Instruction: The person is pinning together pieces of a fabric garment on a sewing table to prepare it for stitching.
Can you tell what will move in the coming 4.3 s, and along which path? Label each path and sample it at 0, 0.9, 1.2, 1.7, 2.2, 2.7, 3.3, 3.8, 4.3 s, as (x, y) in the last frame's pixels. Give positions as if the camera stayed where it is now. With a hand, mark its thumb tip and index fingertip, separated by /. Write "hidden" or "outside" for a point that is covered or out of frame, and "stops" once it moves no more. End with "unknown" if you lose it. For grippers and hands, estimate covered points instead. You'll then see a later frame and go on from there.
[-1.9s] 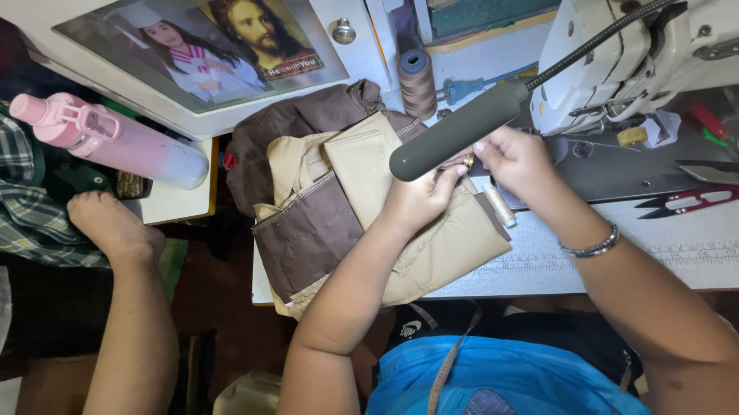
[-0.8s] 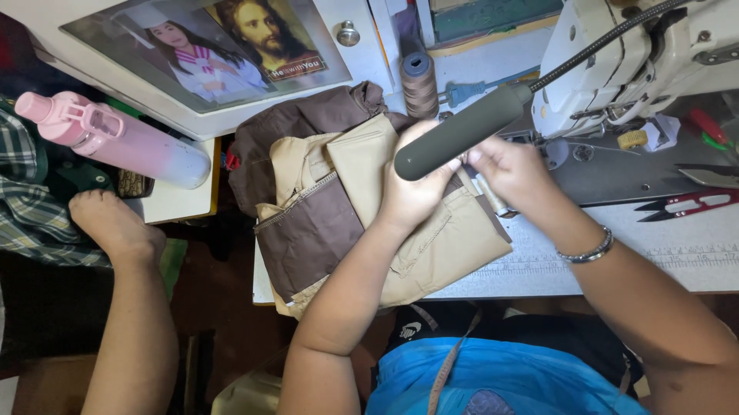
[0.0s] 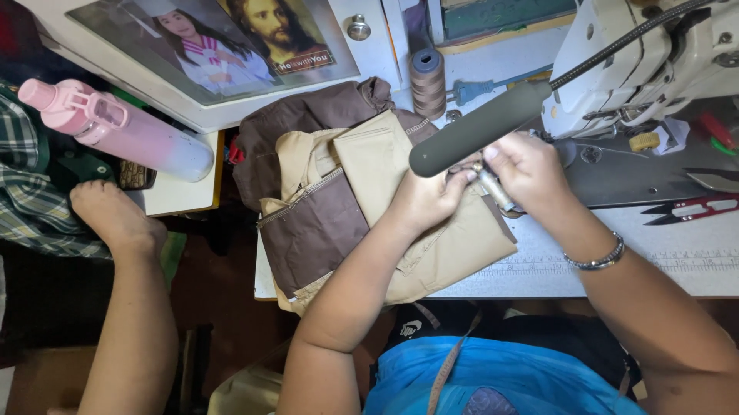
small metal bobbin: (476, 167) (462, 164) (475, 165) (477, 166) (461, 167) (472, 160) (486, 164) (487, 178) (475, 159)
small cream thread spool: (495, 191) (494, 187) (493, 186) (490, 190) (517, 204) (552, 222) stops
left hand: (474, 166)/(475, 151) (445, 151)/(423, 119) (467, 162)/(473, 145) (469, 165)/(472, 148) (460, 151)/(455, 129) (466, 162)/(458, 147) (481, 171)/(479, 147) (472, 160)/(483, 165) (468, 157)/(473, 159)
right hand: (489, 150)/(484, 157) (465, 182)/(475, 188) (483, 153)/(481, 166) (488, 150)/(483, 158) (459, 205)/(465, 204) (478, 164)/(480, 148) (485, 167)/(491, 156) (496, 177)/(491, 170) (481, 162)/(481, 154)

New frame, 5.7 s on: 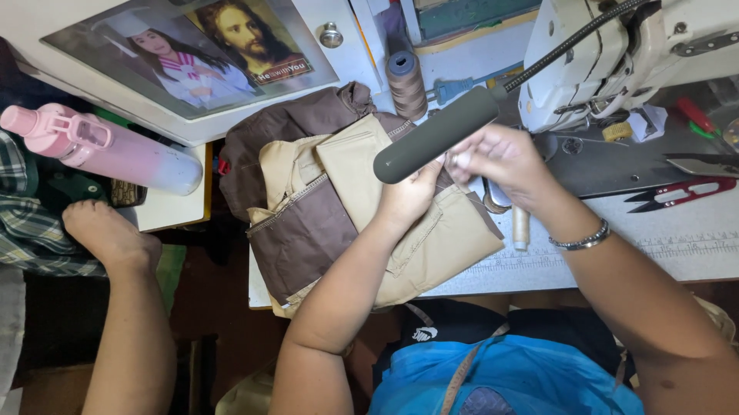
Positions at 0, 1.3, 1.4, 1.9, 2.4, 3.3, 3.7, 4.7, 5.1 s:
small metal bobbin: (448, 160) (460, 153) (466, 143) (467, 149) (473, 149) (471, 170) (456, 187) (458, 198) (462, 198)
left hand: (439, 148)/(444, 145) (452, 160)/(457, 164) (457, 163)/(463, 166) (459, 171)/(462, 171) (460, 174)/(462, 172) (455, 162)/(458, 162) (448, 162)/(453, 157) (455, 170)/(459, 180) (453, 175)/(455, 191)
right hand: (457, 162)/(452, 152) (464, 155)/(464, 142) (470, 149)/(468, 139) (473, 154)/(471, 138) (479, 156)/(476, 145) (474, 177)/(471, 162) (463, 190)/(455, 180) (463, 195)/(461, 187) (465, 200)/(466, 190)

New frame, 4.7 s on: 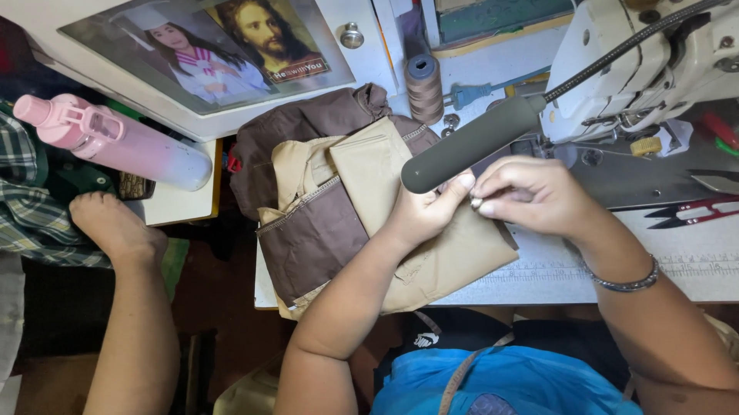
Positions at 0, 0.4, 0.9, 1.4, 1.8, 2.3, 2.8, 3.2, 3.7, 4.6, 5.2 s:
small metal bobbin: (476, 203) (480, 204) (493, 192) (497, 166) (496, 163) (485, 195) (484, 204) (488, 201) (498, 167) (481, 202) (494, 182)
left hand: (475, 174)/(479, 185) (474, 180)/(474, 196) (474, 179)/(476, 190) (478, 183)/(479, 194) (477, 183)/(477, 198) (479, 183)/(482, 192) (475, 178)/(474, 191) (473, 175)/(474, 187) (481, 188)/(478, 200) (474, 184)/(477, 187) (469, 186)/(460, 155)
right hand: (481, 200)/(480, 192) (483, 205)/(484, 195) (494, 201)/(493, 186) (497, 179)/(501, 167) (497, 176)/(501, 166) (492, 191)/(488, 186) (491, 206)/(488, 195) (493, 206)/(491, 195) (499, 181)/(501, 170) (487, 199)/(487, 195) (496, 190)/(496, 182)

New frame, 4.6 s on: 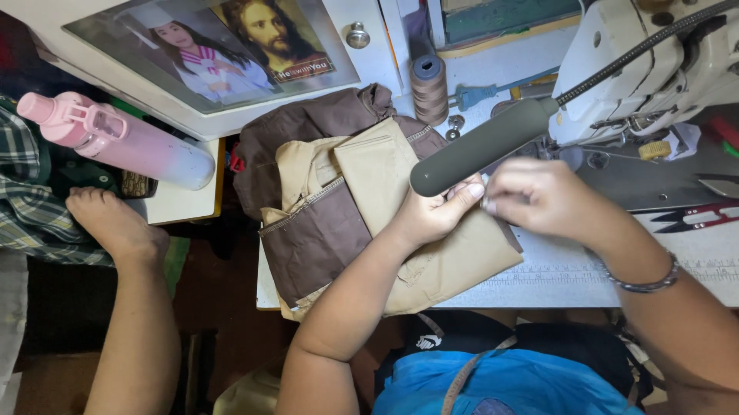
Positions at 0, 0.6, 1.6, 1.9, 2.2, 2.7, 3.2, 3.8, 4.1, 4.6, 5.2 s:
small metal bobbin: (486, 203) (500, 183) (483, 195) (492, 186) (502, 176) (491, 177) (490, 189) (556, 207) (562, 202) stops
left hand: (479, 185)/(482, 188) (473, 187)/(465, 155) (478, 183)/(483, 166) (477, 184)/(477, 181) (473, 183)/(473, 162) (478, 187)/(475, 195) (480, 188)/(481, 187) (470, 182)/(477, 169) (460, 186)/(466, 177) (478, 385)/(490, 369) (464, 318)/(471, 302)
right hand: (492, 200)/(492, 196) (501, 191)/(501, 183) (492, 194)/(486, 184) (499, 167)/(497, 166) (504, 187)/(505, 176) (497, 177)/(496, 166) (493, 190)/(493, 176) (559, 208)/(555, 194) (563, 202)/(561, 189) stops

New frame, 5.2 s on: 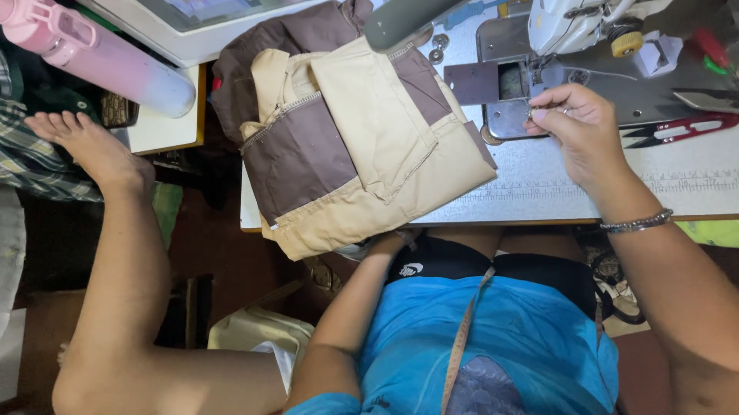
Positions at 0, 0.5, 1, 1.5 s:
left hand: (439, 244)/(448, 231) (418, 264)/(422, 234) (395, 252)/(401, 248) (245, 183)/(249, 179)

